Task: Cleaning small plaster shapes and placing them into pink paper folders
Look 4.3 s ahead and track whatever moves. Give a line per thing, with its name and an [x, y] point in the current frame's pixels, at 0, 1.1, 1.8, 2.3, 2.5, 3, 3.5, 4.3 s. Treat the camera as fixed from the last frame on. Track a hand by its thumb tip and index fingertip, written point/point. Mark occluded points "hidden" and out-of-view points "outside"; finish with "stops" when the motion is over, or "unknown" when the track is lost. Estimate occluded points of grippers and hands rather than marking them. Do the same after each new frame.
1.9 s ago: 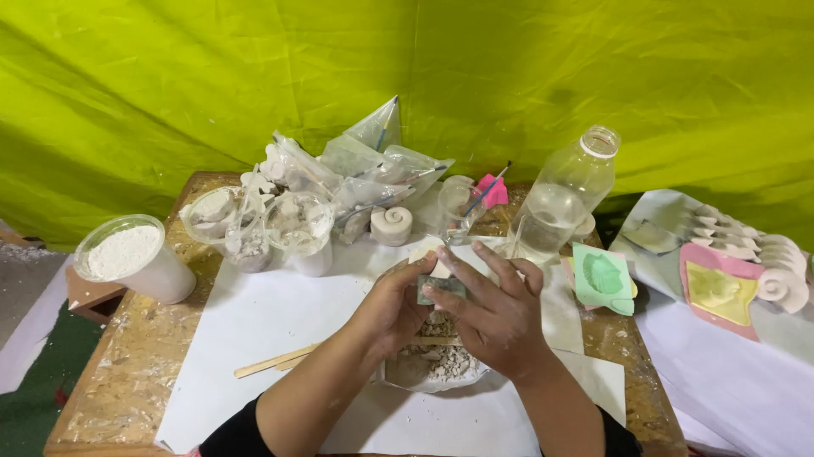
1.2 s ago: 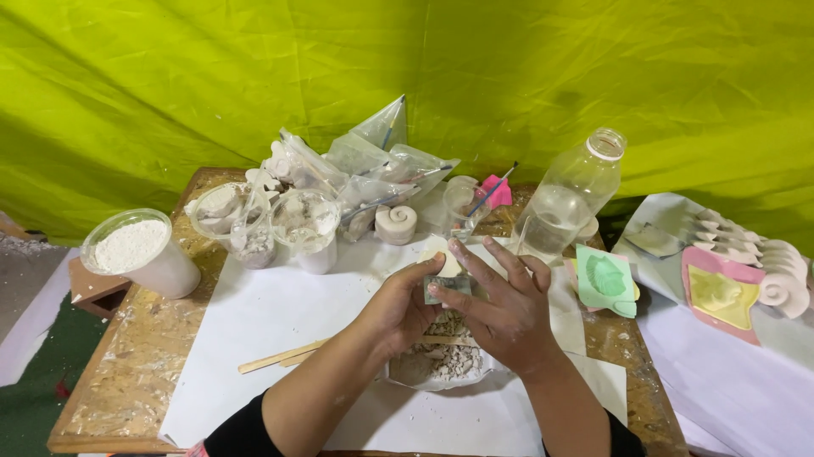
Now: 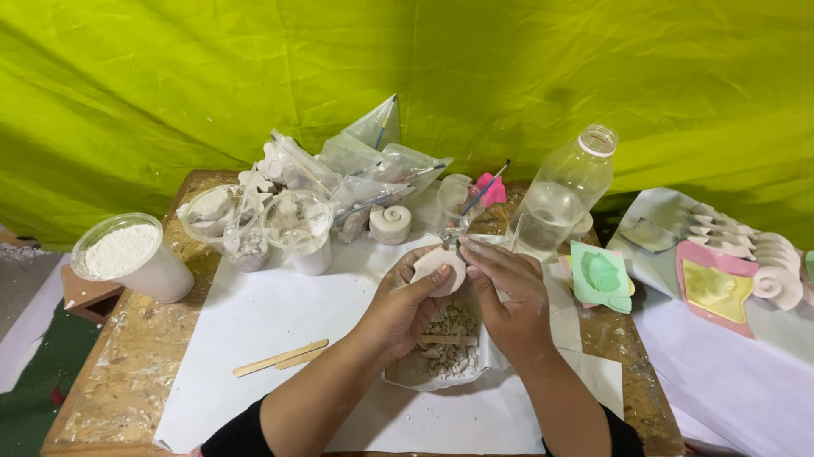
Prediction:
small gray sandpaper piece: [455, 246] hidden [433, 282] [450, 266] [444, 275] [434, 281] [460, 264] [465, 256]
left hand: [446, 264]/[443, 248] [392, 237]/[438, 238] [400, 241]/[438, 245] [408, 240]/[455, 248] [405, 242]/[451, 251] [387, 239]/[433, 248] [393, 225]/[450, 242] [406, 242]/[455, 250]
right hand: [470, 264]/[461, 246] [437, 286]/[423, 278] [429, 294]/[416, 291] [451, 272]/[441, 268] [439, 285]/[430, 279] [435, 287]/[424, 287] [465, 271]/[453, 267] [473, 263]/[458, 256]

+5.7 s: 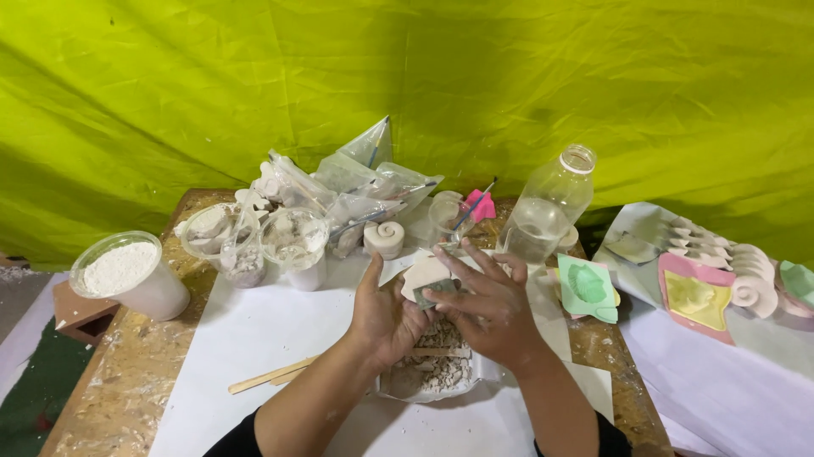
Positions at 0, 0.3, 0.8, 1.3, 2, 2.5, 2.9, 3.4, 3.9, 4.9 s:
scallop shell plaster shape: [426, 278] [433, 283] [437, 297] [435, 293] [434, 283] [437, 292] [436, 293] [435, 291] [434, 294] [429, 278]
small gray sandpaper piece: [435, 293] [431, 300] [449, 278] [450, 280] [437, 296] [446, 296] [448, 297] [455, 286] [450, 281] [448, 277]
left hand: [374, 255]/[428, 269] [388, 247]/[442, 259] [394, 254]/[440, 268] [391, 254]/[448, 265] [395, 247]/[444, 261] [405, 258]/[450, 271] [405, 255]/[453, 268] [403, 255]/[449, 268] [411, 253]/[456, 263] [392, 243]/[438, 255]
right hand: [435, 304]/[427, 300] [426, 308]/[417, 306] [451, 285]/[439, 281] [453, 289]/[440, 284] [429, 308]/[420, 304] [443, 306]/[433, 305] [450, 301]/[438, 302] [457, 292]/[448, 291] [446, 291]/[437, 288] [450, 286]/[440, 283]

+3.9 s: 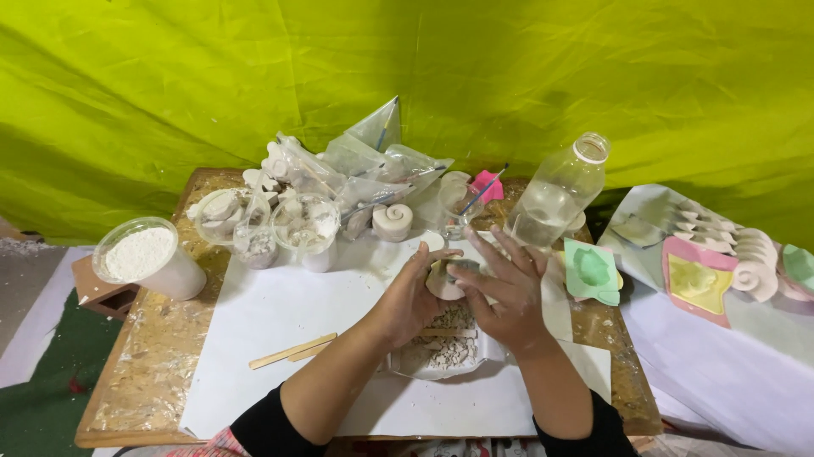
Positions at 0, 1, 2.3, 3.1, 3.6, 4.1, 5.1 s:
scallop shell plaster shape: [445, 281] [440, 264] [440, 261] [446, 263] [441, 268] [442, 266] [444, 260]
small gray sandpaper piece: [462, 269] [459, 265] [446, 273] [444, 277] [457, 263] [469, 254] [443, 276]
left hand: [423, 241]/[466, 249] [404, 231]/[449, 240] [402, 230]/[453, 244] [400, 233]/[457, 248] [399, 231]/[454, 246] stops
right hand: [457, 279]/[448, 275] [461, 274]/[452, 270] [439, 279]/[432, 275] [436, 283]/[429, 279] [463, 267]/[451, 267] [472, 263]/[461, 257] [437, 283]/[430, 280]

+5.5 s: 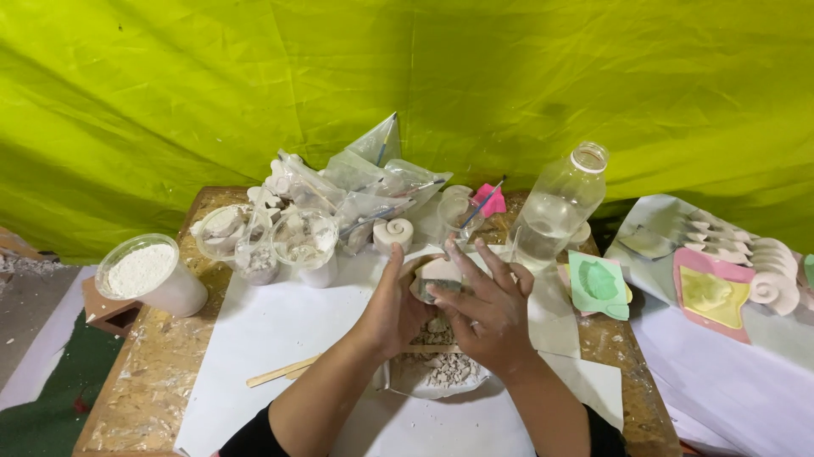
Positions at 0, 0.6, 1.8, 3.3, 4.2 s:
scallop shell plaster shape: [438, 274] [440, 288] [415, 262] [462, 274] [462, 270]
small gray sandpaper piece: [439, 289] [455, 276] [485, 268] hidden [454, 326]
left hand: [395, 242]/[452, 255] [400, 245]/[451, 260] [373, 238]/[419, 237] [450, 301]/[451, 247] [443, 287]/[443, 250]
right hand: [434, 298]/[427, 294] [457, 282]/[447, 280] [500, 268]/[488, 270] [484, 282]/[473, 248] [476, 295]/[496, 238]

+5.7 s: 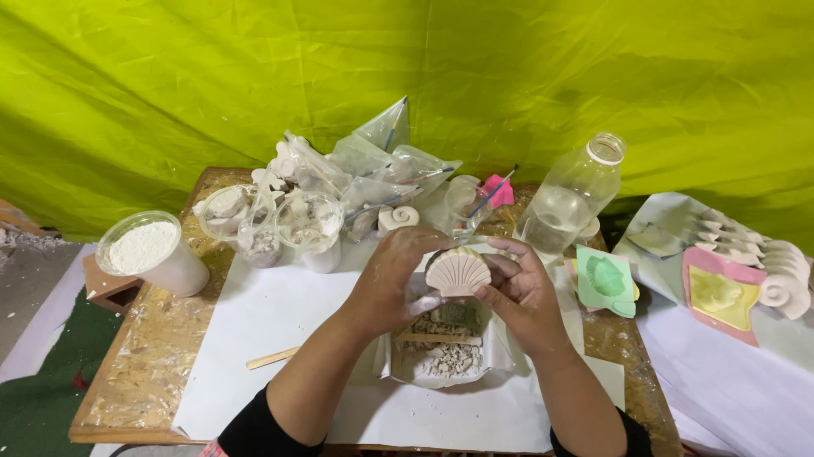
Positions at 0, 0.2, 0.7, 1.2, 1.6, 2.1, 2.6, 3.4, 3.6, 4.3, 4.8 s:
scallop shell plaster shape: [457, 272] [453, 260] [411, 215] [401, 209] [400, 211] [426, 212] stops
left hand: [447, 296]/[451, 242] [442, 285]/[442, 231] [420, 239]/[399, 196] [413, 229]/[388, 196] [412, 229]/[377, 192] [431, 237]/[448, 226] [428, 253]/[436, 249] [453, 245]/[458, 242] [467, 237]/[470, 238] [498, 235]/[501, 237] [477, 237]/[482, 235]
right hand: [478, 291]/[491, 241] [486, 284]/[499, 239] [510, 269]/[511, 231] [515, 272]/[513, 230] [514, 272]/[513, 231] [537, 265]/[506, 236] [735, 300]/[744, 277] outside outside outside outside

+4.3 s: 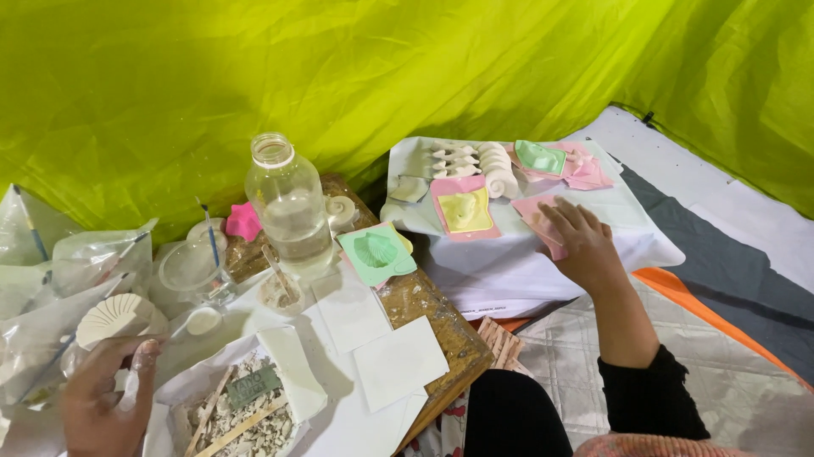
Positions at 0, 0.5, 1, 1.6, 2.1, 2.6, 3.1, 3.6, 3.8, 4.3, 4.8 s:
large empty pink mold: [544, 221] [529, 220] [235, 367] [204, 391] [290, 341] [256, 406] [212, 433] stops
small pink mold with plaster cast: hidden hidden hidden outside [69, 436] [74, 431] [73, 431] [64, 428] [74, 421] [94, 416] [111, 407]
left hand: [150, 348]/[161, 342] [113, 373]/[126, 362] [119, 449]/[135, 390] outside/[146, 420] outside/[61, 406] [9, 433]/[38, 419] outside/[43, 431] outside/[33, 422] [6, 423]/[36, 421] [36, 409]/[53, 411] [43, 408]/[64, 410]
right hand: [542, 248]/[542, 206] [547, 236]/[549, 206] [263, 370]/[264, 346] [258, 391]/[241, 361] [319, 368]/[320, 355] outside/[256, 407] [102, 402]/[106, 373] [99, 372]/[110, 389] [108, 366]/[113, 388] [122, 358]/[115, 379] [141, 348]/[133, 364]

